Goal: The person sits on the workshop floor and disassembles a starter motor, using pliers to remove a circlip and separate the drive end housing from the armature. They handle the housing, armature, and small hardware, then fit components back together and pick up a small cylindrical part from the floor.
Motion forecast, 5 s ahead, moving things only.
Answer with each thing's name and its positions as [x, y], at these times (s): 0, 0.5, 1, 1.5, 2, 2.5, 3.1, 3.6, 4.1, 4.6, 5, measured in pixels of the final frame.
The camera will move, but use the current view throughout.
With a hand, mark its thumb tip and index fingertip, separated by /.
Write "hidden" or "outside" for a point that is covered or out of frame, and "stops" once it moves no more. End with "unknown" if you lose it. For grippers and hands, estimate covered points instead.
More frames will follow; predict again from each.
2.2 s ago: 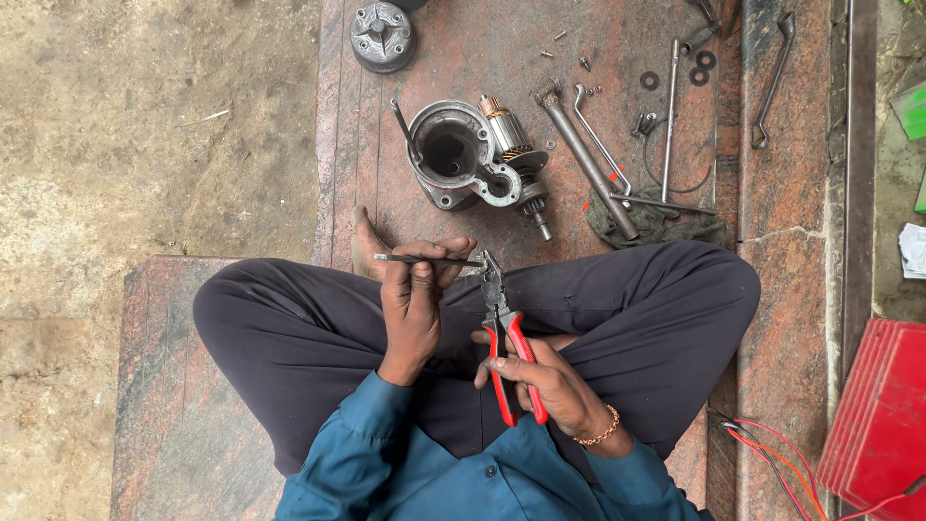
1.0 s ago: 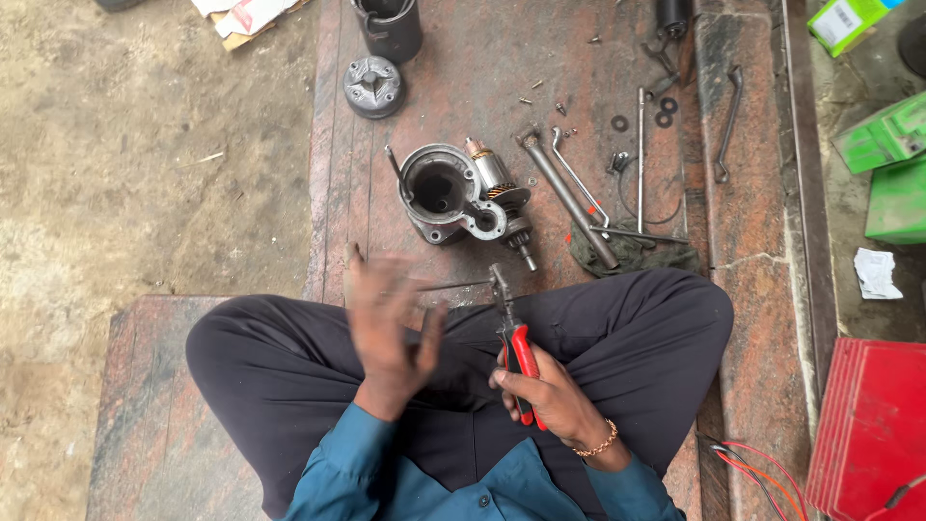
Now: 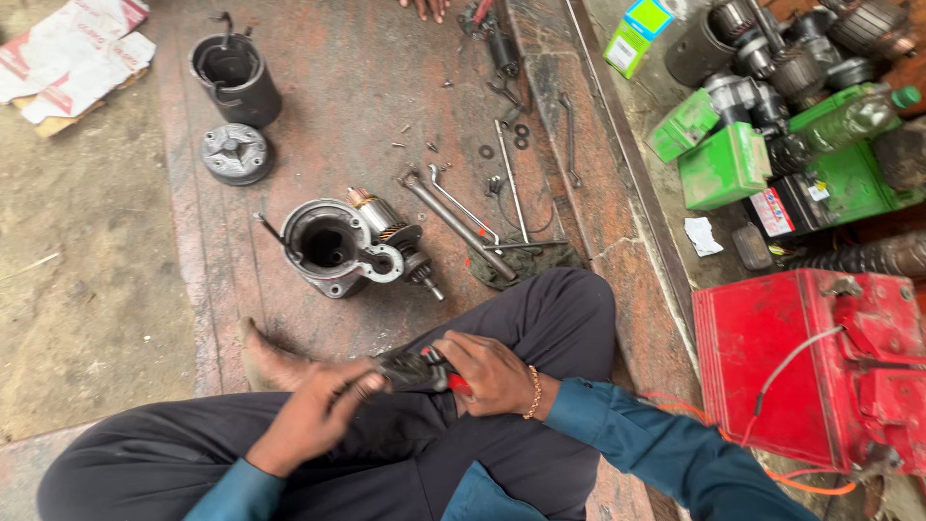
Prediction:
red-handled pliers: [438, 375] [477, 369] [463, 370] [443, 356] [435, 358] [431, 354] [454, 333] [503, 217] [465, 133] stops
long thin through-bolt: [362, 379] [447, 502] [318, 368] [320, 354] [322, 363] [314, 366] [362, 375] [342, 336] [364, 348] [382, 364] [409, 322]
left hand: [380, 380]/[382, 385] [473, 453]/[482, 495] [373, 350]/[371, 332] [374, 340]/[369, 318] [372, 336]/[368, 326] [366, 338]/[362, 327] [388, 376]/[397, 360] [361, 322]/[360, 314] [375, 338]/[383, 304] [390, 364]/[409, 319] [392, 356]/[407, 324]
right hand: [457, 387]/[437, 345] [433, 327]/[423, 322] [458, 396]/[445, 372] [428, 386]/[441, 374] [417, 390]/[431, 339] [412, 387]/[421, 363] [448, 335]/[428, 308] [483, 218]/[492, 232] [472, 144]/[477, 116] [411, 328]/[399, 310] [433, 295]/[425, 286]

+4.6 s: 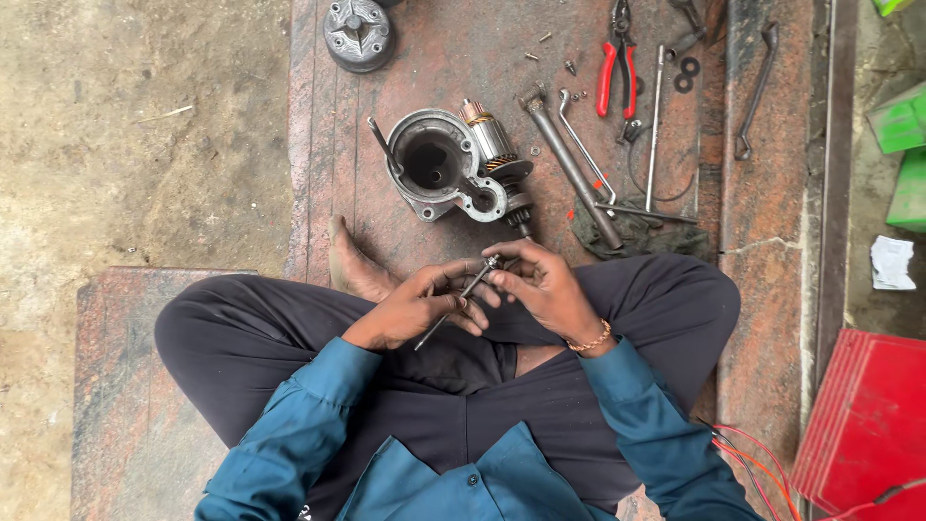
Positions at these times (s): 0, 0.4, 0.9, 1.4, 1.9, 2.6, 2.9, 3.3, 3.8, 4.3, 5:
long thin through-bolt: [456, 304] [493, 270] [621, 167] [607, 150] [588, 149] [588, 149] [588, 149] [588, 149] hidden hidden hidden
aluminium drive end housing: [438, 162] [438, 162] [438, 162] [438, 162] [438, 162] [436, 168] [438, 165] [439, 173] [425, 180] [427, 197] [441, 222]
copper-wound armature with pinion shaft: [501, 159] [501, 159] [501, 159] [501, 159] [499, 162] [497, 168] [495, 163] [497, 154] [582, 133] [664, 165] [537, 154]
left hand: [463, 305]/[493, 264] [467, 298]/[490, 269] [473, 278]/[485, 269] [475, 275]/[484, 269] [476, 276]/[484, 269] [408, 223]/[387, 177] [423, 222]/[424, 122] [416, 206]/[427, 139] [400, 235]/[406, 150] [381, 247]/[390, 181] [397, 162]/[415, 96]
right hand: [494, 276]/[486, 253] [527, 249]/[521, 236] [635, 128]/[644, 115] [597, 111]/[600, 96] [487, 145]/[509, 113] [474, 149]/[500, 133] [482, 154]/[498, 138] [486, 144]/[493, 136] [612, 90]/[592, 88] [769, 126]/[675, 80] [635, 199]/[653, 38]

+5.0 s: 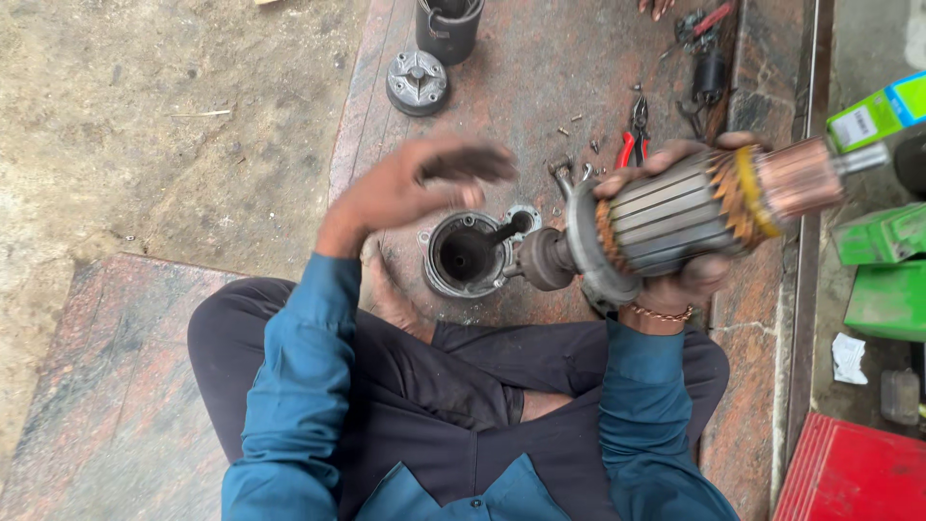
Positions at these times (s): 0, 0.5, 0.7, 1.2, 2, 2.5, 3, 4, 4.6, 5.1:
copper-wound armature with pinion shaft: [658, 220] [498, 228] [514, 228] [517, 231] [483, 233] [478, 237] [467, 247] [416, 269] [466, 235] [503, 215]
left hand: [481, 202]/[504, 149] [457, 302]/[506, 160] [472, 290]/[515, 165] [469, 290]/[499, 168] [484, 290]/[512, 149] [484, 282]/[509, 163] [462, 285]/[493, 179] [435, 298]/[472, 195] [458, 285]/[481, 223] [481, 270]/[482, 219]
right hand: [709, 268]/[725, 146] [519, 275]/[562, 146] [534, 281]/[566, 155] [529, 286]/[548, 161] [506, 290]/[510, 180] [501, 276]/[510, 181] [533, 289]/[494, 200] [481, 285]/[481, 209] [532, 183]/[540, 160] [585, 162]/[576, 153]

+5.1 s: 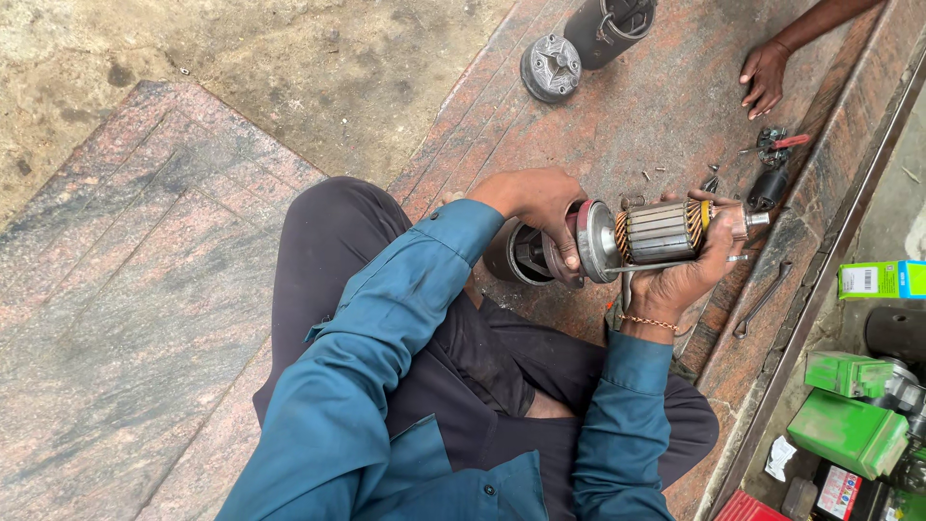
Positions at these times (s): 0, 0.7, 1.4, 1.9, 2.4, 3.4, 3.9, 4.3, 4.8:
copper-wound armature with pinion shaft: [654, 233] [654, 225] [654, 219] [652, 218] [649, 212] [642, 222] [642, 234] [616, 242] [580, 245]
left hand: [564, 267]/[573, 222] [562, 268]/[572, 222] [563, 269]/[571, 225] [563, 266]/[573, 224] [560, 267]/[570, 225] [556, 269]/[568, 221] [563, 274]/[581, 223] [546, 273]/[571, 223] [522, 207]/[549, 188]
right hand: [729, 219]/[717, 207] [723, 201]/[718, 194] [711, 188]/[709, 175] [692, 187]/[707, 186] [688, 179]/[706, 177] [649, 211]/[721, 171] [664, 231]/[724, 201] [616, 239]/[684, 214] [632, 275]/[644, 233]

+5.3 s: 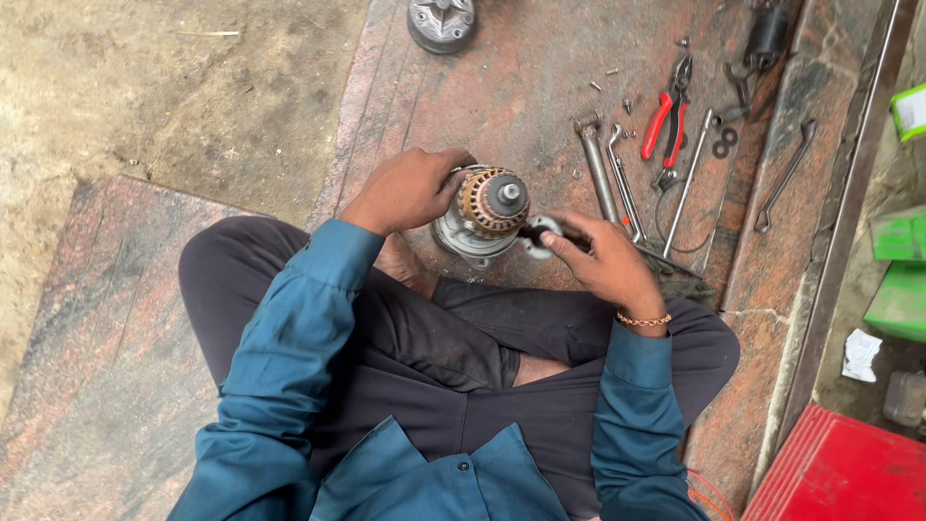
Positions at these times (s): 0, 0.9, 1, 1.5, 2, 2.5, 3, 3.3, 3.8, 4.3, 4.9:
aluminium drive end housing: [479, 227] [477, 230] [479, 228] [478, 230] [478, 227] [491, 218] [493, 217] [497, 211] [520, 197] [476, 195] [465, 192]
copper-wound armature with pinion shaft: [488, 204] [477, 214] [476, 216] [479, 235] [469, 222] [487, 184] [498, 173] [510, 171] [533, 166] [464, 170] [452, 163]
left hand: [464, 177]/[473, 163] [488, 175]/[493, 165] [490, 175]/[493, 166] [491, 177]/[494, 166] [490, 170]/[488, 166] [465, 132]/[464, 135] [445, 153]/[473, 167] [448, 165]/[468, 160] [482, 146]/[494, 142] [419, 143]/[439, 138] [397, 143]/[428, 137]
right hand: [545, 240]/[543, 217] [511, 245]/[516, 239] [509, 246]/[516, 239] [509, 255]/[513, 233] [505, 240]/[513, 218] [570, 190]/[546, 187] [577, 189]/[534, 191] [579, 187]/[542, 182] [599, 191]/[564, 177] [573, 195]/[530, 177] [669, 184]/[653, 176]

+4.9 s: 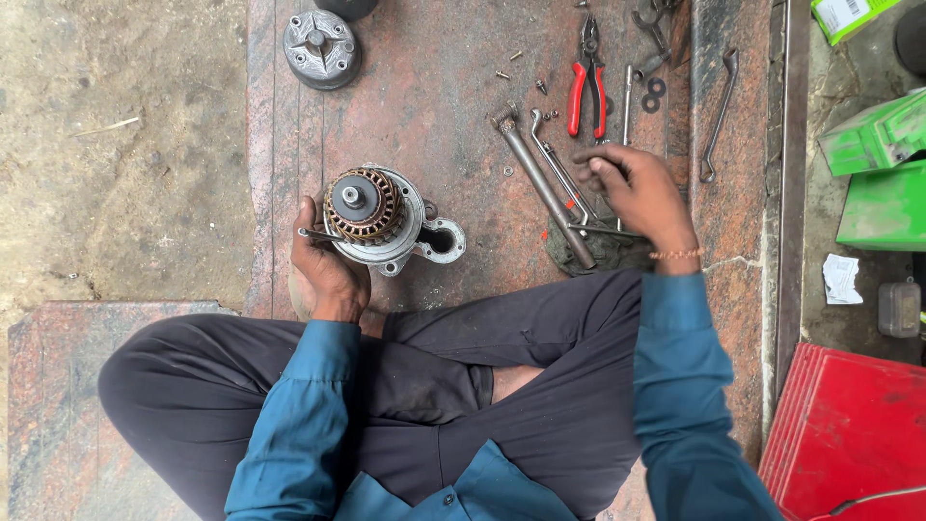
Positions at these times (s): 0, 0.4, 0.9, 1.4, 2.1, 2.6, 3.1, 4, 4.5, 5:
copper-wound armature with pinion shaft: [365, 205] [364, 206] [379, 200] [380, 200] [383, 195] [377, 199] [365, 206] stops
T-handle socket wrench: [625, 142] [625, 142] [625, 142] [618, 153] [606, 156] [599, 183] [606, 155] stops
left hand: [299, 203]/[333, 185] [308, 203]/[330, 197] [320, 200]/[345, 185] [324, 197]/[347, 185] [324, 196]/[347, 183] [282, 209]/[323, 177] [385, 243]/[334, 167] [304, 250]/[346, 168] stops
right hand: [593, 164]/[577, 158] [578, 214]/[564, 198] [586, 216]/[584, 205] [623, 191]/[610, 186] [593, 232]/[614, 217] [603, 241]/[607, 232] [610, 199]/[609, 186] [495, 198]/[486, 183] [492, 213]/[482, 203] [607, 171]/[595, 142]

